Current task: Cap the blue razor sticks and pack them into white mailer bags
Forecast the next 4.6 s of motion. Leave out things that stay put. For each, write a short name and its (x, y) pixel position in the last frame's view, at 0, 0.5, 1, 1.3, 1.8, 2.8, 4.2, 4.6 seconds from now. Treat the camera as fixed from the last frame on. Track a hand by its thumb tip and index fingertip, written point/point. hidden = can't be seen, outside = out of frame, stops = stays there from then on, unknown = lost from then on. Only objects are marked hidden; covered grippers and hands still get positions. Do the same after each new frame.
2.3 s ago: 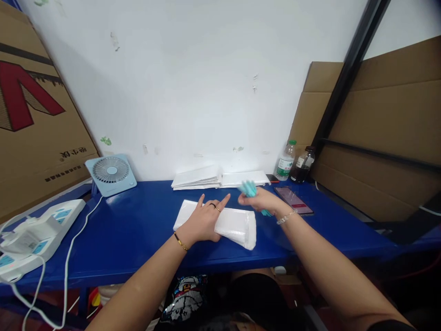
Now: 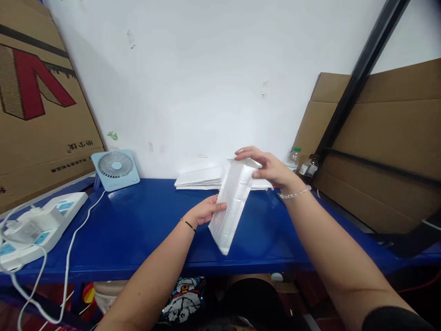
white bubble mailer bag: (232, 204) (228, 181) (247, 181) stops
white bubble mailer bag: (200, 175) (200, 175) (200, 175) (200, 176) (207, 199) (213, 194) (175, 161) (173, 205)
bunch of blue razor sticks: hidden hidden hidden hidden hidden hidden (229, 204) (223, 217)
left hand: (228, 206)/(232, 202) (214, 192)/(222, 194) (195, 190)/(203, 191) (197, 188)/(202, 190) (191, 182)/(194, 180) (195, 174)/(190, 167) (185, 167)/(172, 155) (189, 212)/(185, 192)
right hand: (248, 175)/(238, 161) (245, 168)/(243, 167) (253, 171)/(258, 168) (217, 179)/(216, 176) (231, 214)/(223, 214) (237, 219)/(230, 201) (236, 210)/(235, 206) (227, 222)/(221, 207)

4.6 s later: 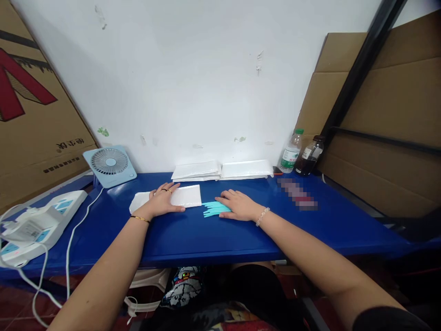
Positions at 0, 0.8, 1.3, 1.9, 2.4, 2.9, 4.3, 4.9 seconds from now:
bunch of blue razor sticks: (217, 209) (227, 209) (226, 209) (226, 209) (226, 208) (226, 208) stops
left hand: (184, 205)/(180, 185) (219, 201)/(218, 201) (217, 199)/(216, 200) (220, 198)/(218, 197) (212, 193)/(211, 195) (219, 201)/(216, 203) (215, 192)/(213, 195) (218, 199)/(216, 200)
right hand: (221, 214)/(215, 199) (237, 203)/(239, 200) (230, 198)/(232, 197) (239, 201)/(240, 199) (237, 193)/(240, 192) (234, 201)/(236, 199) (234, 192)/(236, 192) (233, 199)/(236, 198)

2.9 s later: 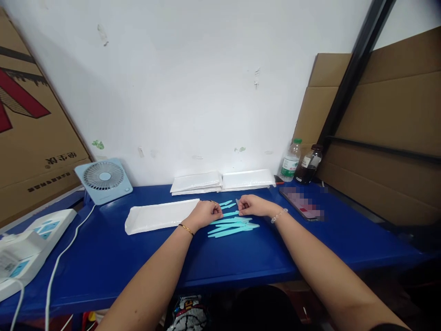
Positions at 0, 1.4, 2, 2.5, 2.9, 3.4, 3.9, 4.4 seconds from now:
bunch of blue razor sticks: (232, 223) (233, 227) (233, 227) (233, 228) (231, 222) (231, 225) (227, 210) (221, 206)
left hand: (224, 216)/(220, 218) (219, 206)/(217, 209) (223, 213)/(220, 214) (224, 211)/(220, 211) (221, 209)/(220, 212) (231, 229)/(225, 224) (218, 210)/(216, 212) (233, 237)/(228, 230)
right hand: (240, 215)/(241, 213) (239, 205)/(241, 205) (239, 213)/(241, 211) (242, 227)/(242, 221) (238, 211)/(240, 209) (252, 234)/(249, 228) (245, 207)/(246, 206) (246, 231)/(245, 228)

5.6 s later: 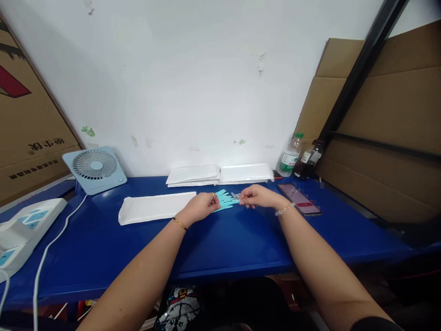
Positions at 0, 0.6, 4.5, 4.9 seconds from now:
bunch of blue razor sticks: (222, 200) (219, 200) (225, 215) (222, 203)
left hand: (220, 206)/(216, 208) (216, 203)/(212, 204) (233, 207)/(233, 201) (212, 205)/(211, 204)
right hand: (241, 203)/(244, 205) (243, 197)/(242, 199) (243, 200)/(243, 199) (242, 193)/(241, 194)

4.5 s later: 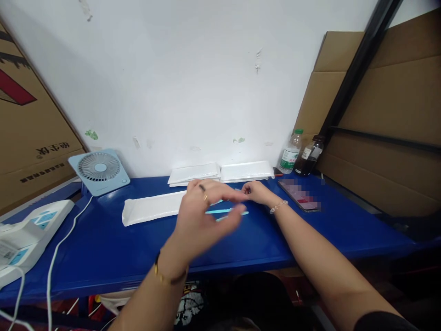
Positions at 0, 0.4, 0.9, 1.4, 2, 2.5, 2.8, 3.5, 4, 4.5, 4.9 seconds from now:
bunch of blue razor sticks: (225, 211) (222, 200) (221, 200) (221, 201) (222, 202) (223, 201) (223, 201) (225, 203) stops
left hand: (232, 204)/(232, 199) (214, 203)/(212, 203) (213, 198)/(213, 199) (214, 198)/(214, 199) (214, 198)/(213, 200) (214, 198)/(213, 199) (216, 198)/(214, 200) (215, 201)/(215, 203) (214, 200)/(214, 204) (218, 201)/(217, 204) (219, 199)/(217, 202)
right hand: (244, 198)/(243, 197) (243, 191)/(242, 192) (242, 188)/(242, 185) (240, 189)/(240, 186) (240, 189)/(240, 186) (241, 189)/(241, 185) (238, 191)/(238, 187) (243, 199)/(243, 199) (243, 199)/(241, 199) stops

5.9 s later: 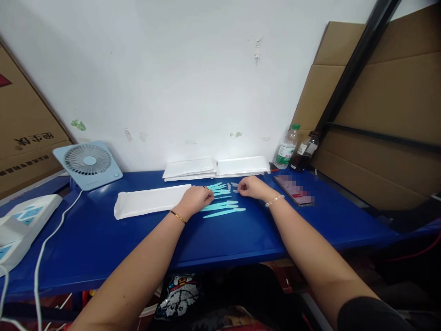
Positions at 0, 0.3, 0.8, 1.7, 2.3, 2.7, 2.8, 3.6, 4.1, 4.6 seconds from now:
left hand: (212, 198)/(210, 202) (211, 197)/(208, 203) (214, 198)/(213, 197) (211, 195)/(210, 195) (211, 196)/(209, 196) (213, 197)/(211, 198) (214, 199)/(212, 201) (213, 196)/(215, 195) stops
right hand: (241, 192)/(240, 194) (238, 195)/(235, 196) (237, 189)/(235, 191) (238, 194)/(238, 195) (236, 194)/(234, 192) (234, 197)/(232, 195) (234, 199)/(232, 197) (238, 188)/(236, 191) (235, 192)/(234, 193) (235, 191)/(233, 192)

